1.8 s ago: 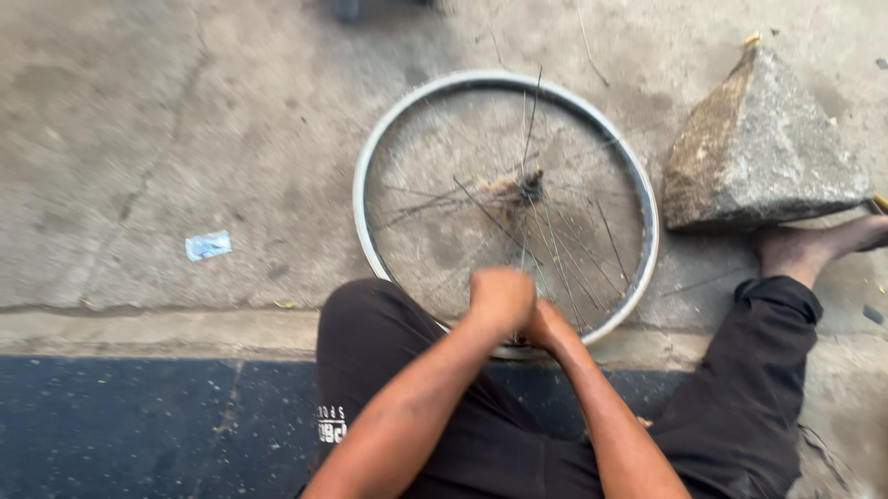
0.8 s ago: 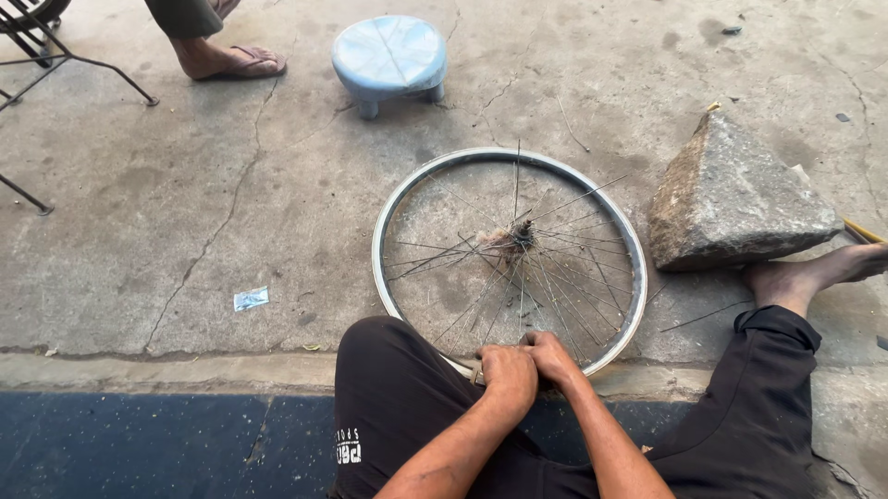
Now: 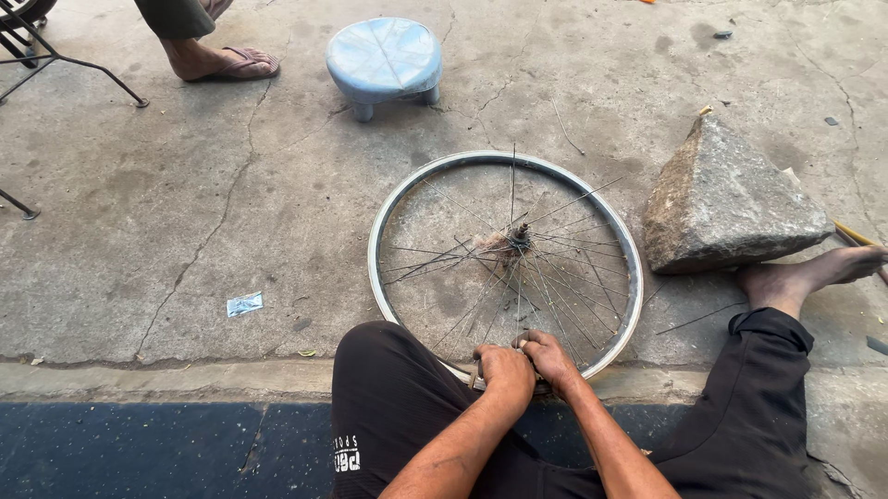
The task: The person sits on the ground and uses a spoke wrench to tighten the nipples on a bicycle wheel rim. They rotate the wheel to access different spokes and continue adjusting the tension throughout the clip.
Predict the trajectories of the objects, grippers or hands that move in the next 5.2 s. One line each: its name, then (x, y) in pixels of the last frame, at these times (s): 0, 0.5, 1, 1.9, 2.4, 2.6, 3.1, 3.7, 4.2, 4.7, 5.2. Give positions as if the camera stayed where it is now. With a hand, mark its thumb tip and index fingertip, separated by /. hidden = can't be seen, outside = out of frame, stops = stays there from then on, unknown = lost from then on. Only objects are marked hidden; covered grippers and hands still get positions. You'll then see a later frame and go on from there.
silver spoked bicycle wheel: (505, 270) (504, 266) (503, 264) (491, 249) (489, 246) stops
round metal spoke wrench: hidden (521, 348) (522, 349) (519, 340) (514, 338) (511, 337) (505, 342) (502, 349) (503, 348) (500, 349) (553, 321)
left hand: (518, 366)/(508, 360) (514, 368)/(512, 364) (513, 369)/(509, 366) (506, 312)/(487, 304) (503, 315)/(500, 315) (509, 311)/(505, 312) (494, 310)/(489, 305) (499, 313)/(488, 307) (505, 319)/(500, 316) (501, 313)/(495, 310) (493, 309)/(485, 299)
right hand: (517, 339)/(511, 342) (520, 360)/(502, 334) (512, 356)/(503, 342) (514, 324)/(510, 323) (507, 326)/(506, 325) (507, 332)/(504, 324) (505, 336)/(499, 335) (498, 341)/(499, 346) (507, 338)/(500, 340) (504, 344)/(496, 343) (556, 311)/(554, 307)

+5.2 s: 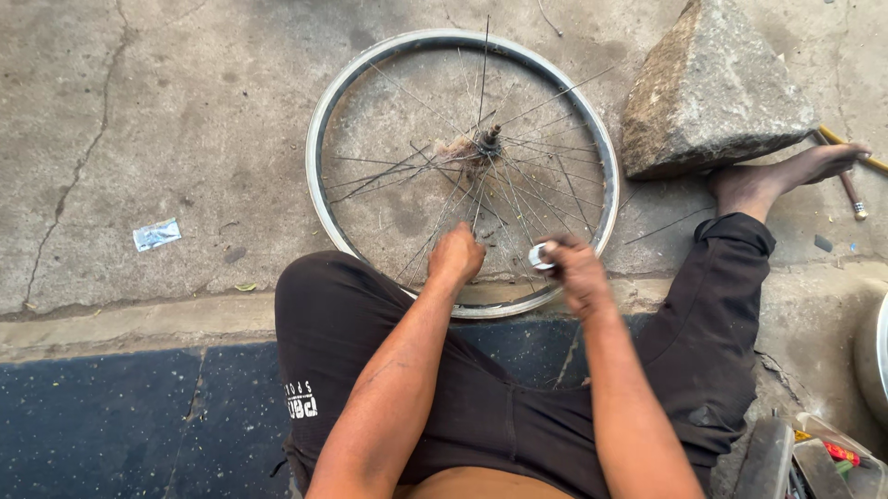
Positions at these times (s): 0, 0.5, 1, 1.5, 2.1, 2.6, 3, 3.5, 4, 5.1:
silver spoked bicycle wheel: (462, 172) (464, 173) (461, 174) (471, 184) (484, 191) (483, 186) (479, 180) stops
round metal spoke wrench: (541, 256) (554, 283) (566, 307) (558, 327) (547, 351) (540, 355) (553, 300) (520, 290) stops
left hand: (475, 244)/(464, 233) (489, 245)/(466, 214) (490, 251)/(471, 224) (462, 239)/(463, 235) (498, 259)/(471, 214) (506, 273)/(470, 211) (519, 257)/(464, 210) stops
right hand: (545, 246)/(543, 241) (569, 292)/(582, 249) (561, 295)/(557, 266) (556, 315)/(556, 286) (540, 340)/(539, 300) (527, 345)/(517, 303) (553, 288)/(545, 283) (518, 287)/(513, 280) (513, 287)/(511, 285) (506, 292)/(516, 280)

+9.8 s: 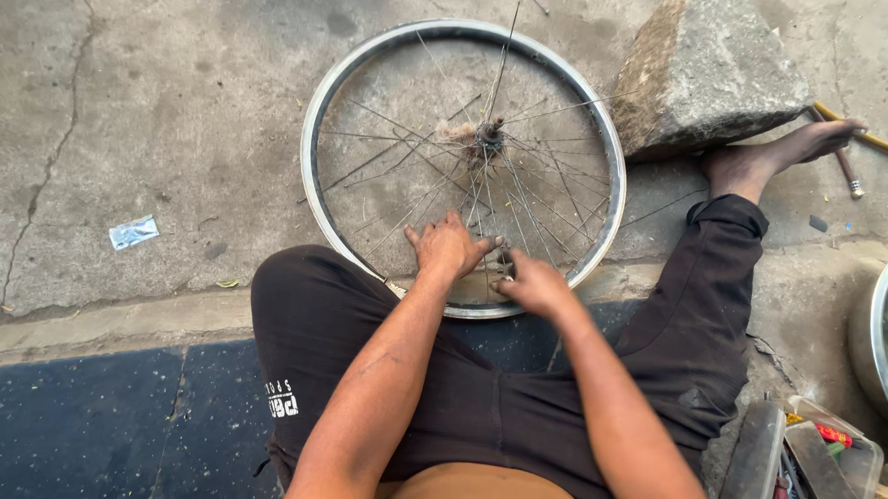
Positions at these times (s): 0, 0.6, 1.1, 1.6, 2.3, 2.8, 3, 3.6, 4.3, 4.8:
left hand: (500, 243)/(449, 219) (503, 246)/(445, 202) stops
right hand: (496, 287)/(510, 259) (504, 277)/(503, 279) (509, 285)/(499, 277) (517, 282)/(504, 271) (506, 280)/(501, 252) (495, 277)/(489, 256) (509, 275)/(501, 257) (504, 273)/(499, 270) (499, 288)/(505, 267) (504, 287)/(494, 255)

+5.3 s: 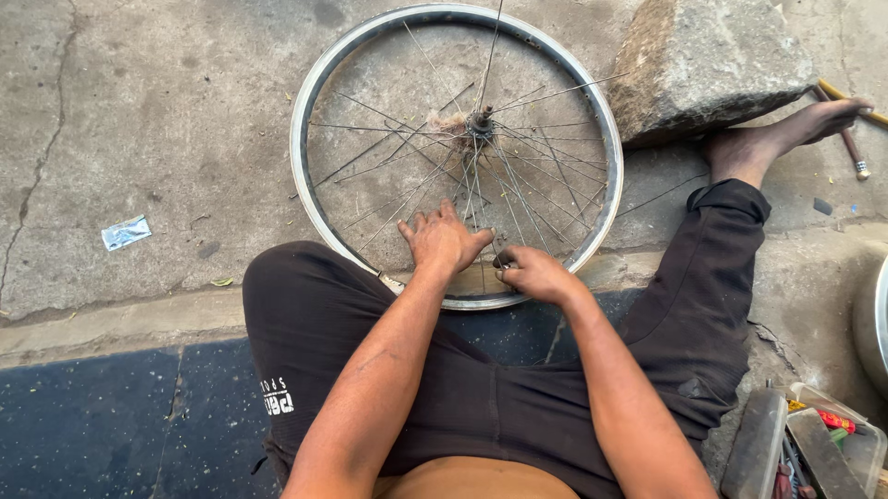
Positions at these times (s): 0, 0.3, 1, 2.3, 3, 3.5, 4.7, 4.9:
left hand: (489, 237)/(441, 202) (491, 235)/(441, 200) (490, 236)/(439, 200) (489, 234)/(439, 200) (494, 233)/(441, 203) (500, 225)/(446, 177) (494, 237)/(457, 190) (492, 238)/(455, 194)
right hand: (501, 275)/(500, 263) (504, 275)/(505, 260) (494, 276)/(494, 250) (502, 275)/(494, 249) (501, 275)/(499, 265) (506, 273)/(495, 261) (504, 275)/(490, 247) (495, 275)/(493, 247)

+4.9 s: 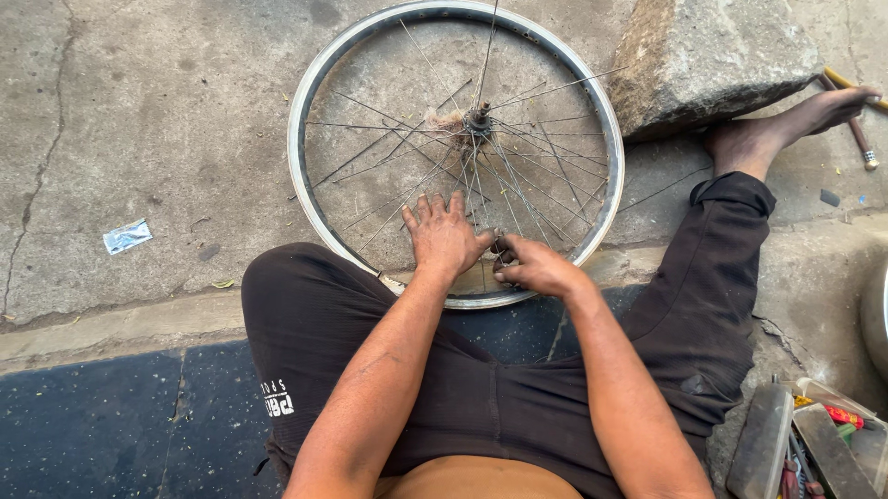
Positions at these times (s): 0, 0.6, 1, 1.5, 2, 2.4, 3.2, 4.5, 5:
left hand: (492, 236)/(453, 193) (492, 234)/(453, 206) (493, 234)/(462, 217) (494, 232)/(458, 216) (495, 232)/(458, 218) (493, 233)/(458, 216) (495, 233)/(452, 195) stops
right hand: (495, 274)/(493, 246) (506, 266)/(511, 254) (497, 275)/(500, 268) (503, 267)/(494, 241) (497, 270)/(498, 255) (502, 262)/(493, 236) (501, 273)/(507, 250) (498, 266)/(505, 241) (505, 271)/(503, 259)

